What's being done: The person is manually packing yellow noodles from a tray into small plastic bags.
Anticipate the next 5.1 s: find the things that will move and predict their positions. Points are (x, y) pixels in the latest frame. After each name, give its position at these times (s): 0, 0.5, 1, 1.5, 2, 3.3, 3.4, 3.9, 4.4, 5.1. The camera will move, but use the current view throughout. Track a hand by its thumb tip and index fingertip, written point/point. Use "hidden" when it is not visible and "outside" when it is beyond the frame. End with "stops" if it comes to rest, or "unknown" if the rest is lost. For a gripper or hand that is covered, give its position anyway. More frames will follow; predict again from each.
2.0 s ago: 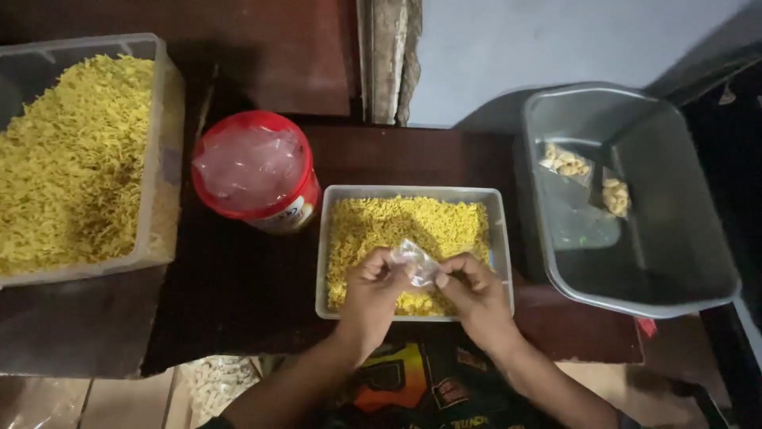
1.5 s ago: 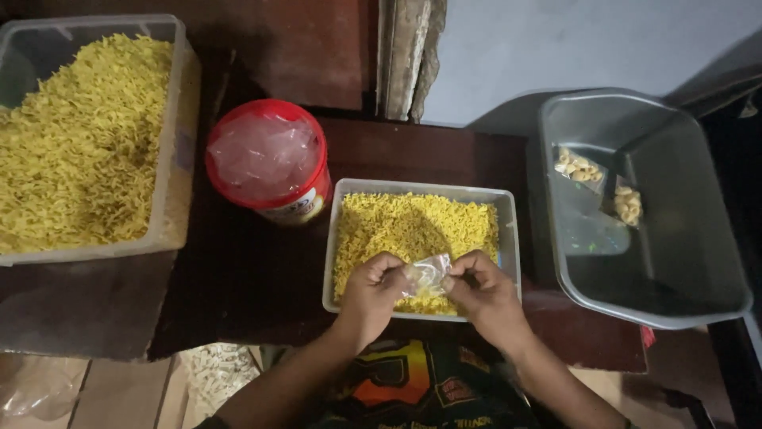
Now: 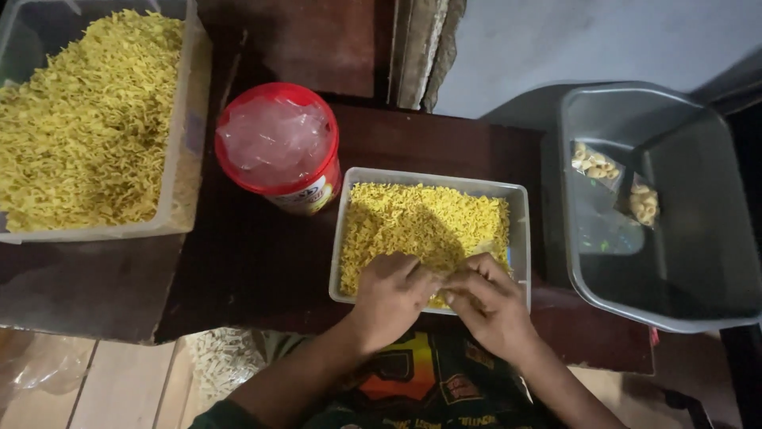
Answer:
small clear plastic bag: (438, 292) (440, 287) (437, 291) (434, 295) (411, 275) (413, 266) (412, 267) (414, 268) (403, 255) (404, 264)
clear plastic spoon: (482, 250) (482, 250) (482, 250) (482, 250) hidden (483, 255) (482, 255) (454, 261) (469, 258) (456, 259)
left hand: (435, 273)/(424, 277) (437, 273)/(436, 258) (437, 287)/(439, 264) (429, 286)/(430, 276) (435, 295)/(416, 251) (431, 289)/(417, 240) (431, 288)/(417, 242) (433, 295)/(417, 245) (428, 278)/(406, 239) (420, 289)/(405, 245)
right hand: (448, 295)/(445, 283) (447, 295)/(444, 273) (440, 338)/(433, 294) (457, 310)/(448, 290) (458, 276)/(455, 269) (513, 257)/(501, 262) (518, 254)/(505, 259) (497, 245)/(492, 254) (490, 257)/(487, 254) (487, 254)/(481, 253)

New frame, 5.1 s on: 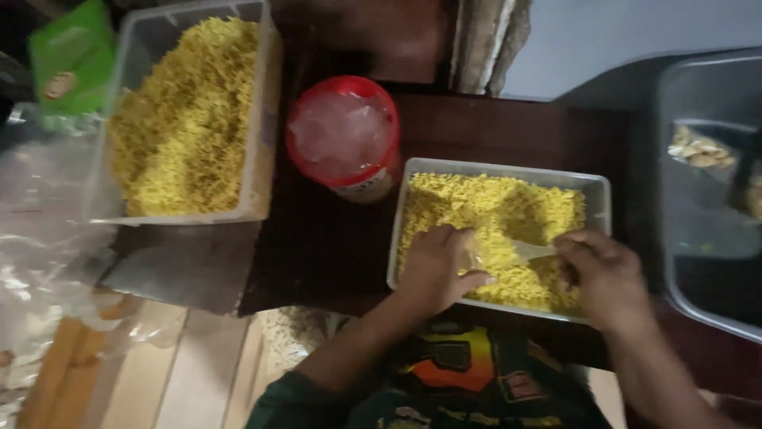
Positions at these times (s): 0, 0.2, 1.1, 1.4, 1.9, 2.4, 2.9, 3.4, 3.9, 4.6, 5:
clear plastic spoon: (529, 250) (513, 251) (541, 245) (535, 244) (532, 245) (493, 258) (530, 250) (538, 247) (520, 254) (516, 256) (501, 257)
left hand: (486, 280)/(471, 233) (493, 281)/(481, 233) (475, 263)/(463, 218) (480, 263)/(466, 228) (471, 263)/(469, 229) (478, 267)/(479, 234) (474, 256)/(469, 225) (474, 265)/(471, 230) (478, 267)/(480, 235) (481, 264)/(477, 240) (481, 267)/(475, 238)
right hand: (566, 246)/(558, 244) (541, 249)/(531, 246) (561, 252)/(558, 244) (565, 250)/(551, 244) (573, 246)/(559, 238) (532, 272)/(519, 266) (551, 255)/(541, 250) (576, 246)/(562, 241) (553, 253)/(538, 251) (550, 255)/(536, 252) (532, 269)/(518, 261)

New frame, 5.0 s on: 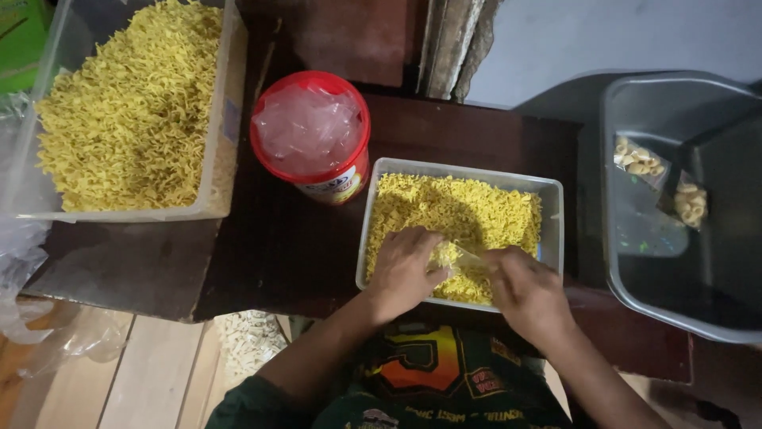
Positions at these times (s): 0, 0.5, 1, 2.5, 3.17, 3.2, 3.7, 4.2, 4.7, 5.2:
small clear plastic bag: (442, 256) (434, 243) (452, 266) (469, 255) (462, 263) (464, 264) (424, 247) (416, 244) stops
clear plastic spoon: (467, 257) (495, 253) hidden hidden hidden hidden (489, 253) (489, 249) (487, 251) (507, 218)
left hand: (446, 267)/(441, 239) (445, 264)/(456, 225) (447, 298)/(466, 264) (476, 291)/(468, 236) (480, 279)/(460, 270) (481, 281)/(458, 270) (445, 260)/(439, 243) (439, 251)/(432, 233) (439, 253)/(427, 237) (444, 259)/(427, 228)
right hand: (493, 269)/(482, 261) (514, 275)/(511, 266) (475, 269)/(472, 254) (494, 253)/(489, 257) (473, 269)/(468, 269) (474, 268)/(469, 272) (512, 268)/(509, 259) (522, 274)/(523, 284) (507, 270)/(508, 260) (538, 235)/(533, 226)

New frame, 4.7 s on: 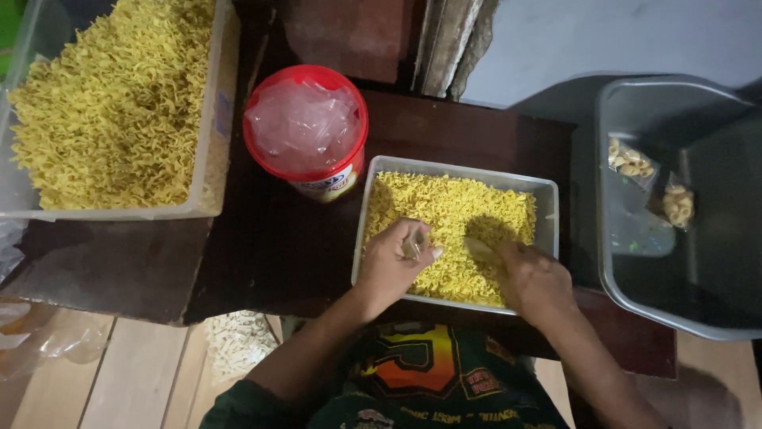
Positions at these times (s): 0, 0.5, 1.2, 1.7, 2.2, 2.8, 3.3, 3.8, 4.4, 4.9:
small clear plastic bag: (412, 245) (413, 243) (426, 245) (436, 245) (450, 252) (436, 244) (427, 242) (434, 245) (450, 252) (443, 251)
clear plastic spoon: (482, 250) (503, 218) (485, 250) (490, 251) (465, 254) (509, 236) (491, 254) (493, 249) (467, 253) (488, 251)
left hand: (437, 252)/(425, 236) (441, 258)/(424, 227) (447, 254)/(429, 234) (456, 257)/(439, 234) (449, 265)/(445, 238) (450, 253)/(439, 232) (450, 260)/(444, 238) (450, 255)/(434, 235) (442, 260)/(444, 235) (462, 274)/(466, 239)
right hand: (502, 269)/(503, 259) (533, 235)/(528, 226) (510, 257)/(499, 250) (515, 254)/(506, 247) (488, 255)/(478, 251) (543, 241)/(543, 244) (504, 262)/(500, 259) (525, 262)/(512, 250) (489, 257)/(486, 260) (499, 269)/(495, 244)

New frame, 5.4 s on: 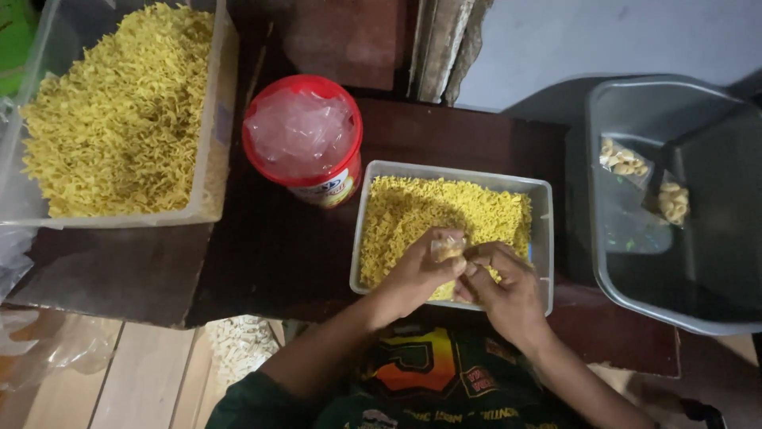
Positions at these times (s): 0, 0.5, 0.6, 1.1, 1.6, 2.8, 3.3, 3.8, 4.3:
small clear plastic bag: (448, 253) (455, 267) (456, 269) (459, 276) (459, 280) (457, 269) (459, 269) (464, 271) (468, 261)
left hand: (465, 260)/(462, 231) (454, 250)/(452, 259) (454, 242)/(449, 258) (460, 260)/(451, 264) (462, 252)/(455, 269) (459, 274)/(458, 246) (471, 286)/(467, 247) (459, 255)/(464, 253) (467, 273)/(457, 253)
right hand: (462, 268)/(462, 270) (465, 265)/(475, 259) (458, 270)/(468, 269) (468, 260)/(469, 262) (469, 257)/(472, 264) (460, 273)/(461, 257) (479, 262)/(475, 258) (474, 260)/(475, 269) (482, 252)/(480, 252)

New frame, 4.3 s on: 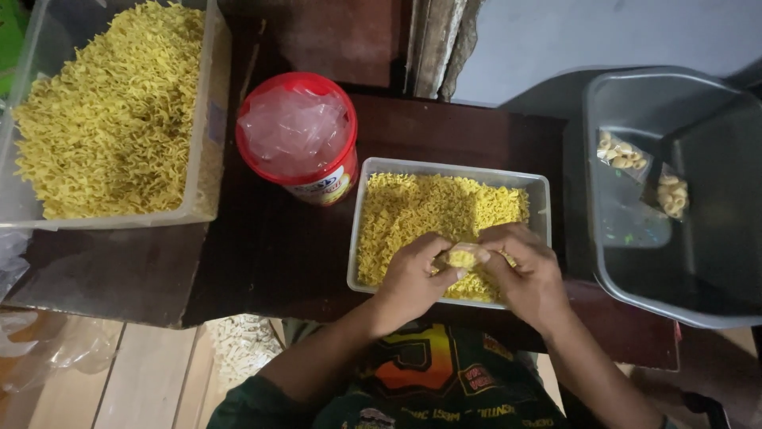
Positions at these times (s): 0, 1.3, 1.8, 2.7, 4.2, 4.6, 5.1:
small clear plastic bag: (464, 259) (460, 258) (461, 270) (461, 272) (688, 255) (690, 259) (701, 274)
left hand: (464, 271)/(454, 251) (459, 268)/(456, 235) (459, 256)/(457, 259) (455, 259)/(449, 261) (439, 269)/(437, 253) stops
right hand: (479, 250)/(476, 249) (476, 256)/(483, 256) (471, 263)/(476, 263) (473, 263)/(479, 265) (726, 267)/(730, 265) (738, 267)/(745, 277) (758, 276)/outside

